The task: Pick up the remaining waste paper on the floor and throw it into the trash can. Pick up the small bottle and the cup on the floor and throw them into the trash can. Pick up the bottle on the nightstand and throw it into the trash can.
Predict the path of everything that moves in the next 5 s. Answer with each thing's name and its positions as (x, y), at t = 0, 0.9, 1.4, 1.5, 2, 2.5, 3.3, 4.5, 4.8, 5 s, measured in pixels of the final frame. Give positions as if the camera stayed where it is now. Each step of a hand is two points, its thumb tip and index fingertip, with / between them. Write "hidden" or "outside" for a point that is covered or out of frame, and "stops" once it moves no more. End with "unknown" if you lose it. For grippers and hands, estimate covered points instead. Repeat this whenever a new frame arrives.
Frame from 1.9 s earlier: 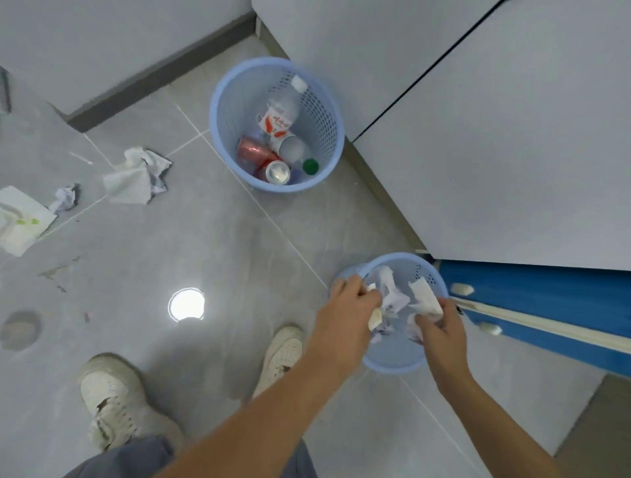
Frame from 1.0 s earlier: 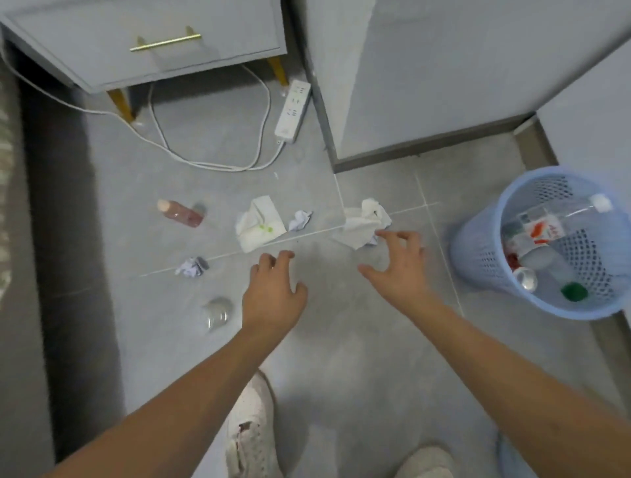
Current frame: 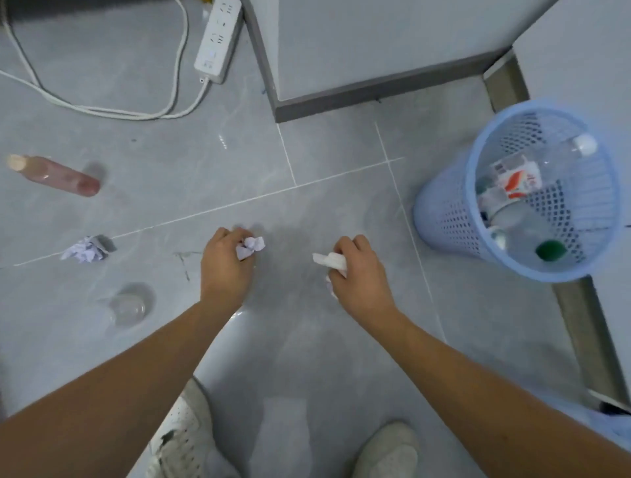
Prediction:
green-printed tissue with crumpled paper scrap: (248, 247) outside hidden hidden hidden hidden hidden hidden hidden hidden
large crumpled white tissue: (332, 262) outside hidden hidden hidden hidden hidden hidden hidden hidden
crumpled lavender paper ball: (85, 250) (85, 250) (85, 250) (85, 250) (85, 250) (85, 250) (85, 250) (85, 250) (183, 295) (273, 336)
small pink bottle with beige cap: (54, 174) (54, 174) (54, 174) (54, 174) (54, 174) (85, 193) outside hidden hidden hidden
clear plastic cup: (125, 307) (125, 307) (125, 307) (125, 307) (125, 307) (138, 317) (400, 277) hidden hidden hidden
left hand: (246, 250)/(255, 247) outside outside outside (67, 359)/(14, 319) (118, 335)/(98, 292) (485, 320)/(454, 222) outside outside outside
right hand: (333, 274)/(338, 264) outside outside outside (4, 241)/outside (84, 194)/(65, 189) outside (138, 340)/(128, 314) (49, 277)/(27, 241) (123, 276)/(118, 270)

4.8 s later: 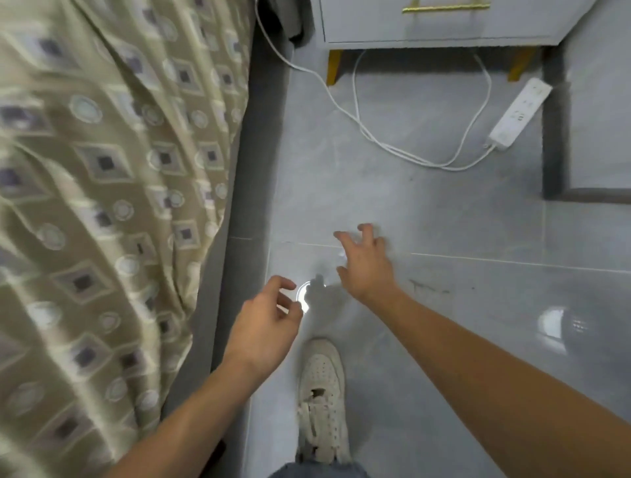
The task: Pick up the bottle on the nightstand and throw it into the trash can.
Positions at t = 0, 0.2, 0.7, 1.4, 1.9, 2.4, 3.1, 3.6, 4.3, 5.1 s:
crumpled lavender paper ball: (445, 327) (549, 408) outside hidden hidden hidden hidden hidden hidden hidden
left hand: (296, 302)/(299, 290) (296, 319)/(296, 310) outside unknown
right hand: (342, 269)/(337, 239) (370, 283)/(363, 276) outside unknown

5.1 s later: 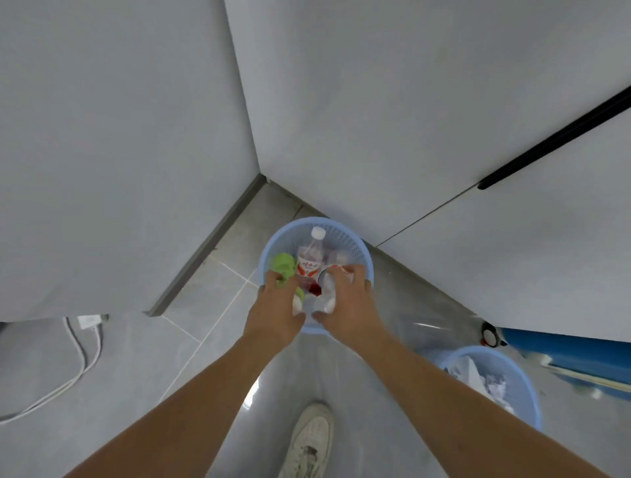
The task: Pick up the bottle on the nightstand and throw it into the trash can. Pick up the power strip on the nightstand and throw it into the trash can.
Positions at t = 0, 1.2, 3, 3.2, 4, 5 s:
green bottle with white cap: (286, 274) hidden (282, 287) stops
gray power strip box: outside outside hidden hidden outside (522, 449)
gray power strip box with open flap: hidden hidden hidden hidden outside (489, 463)

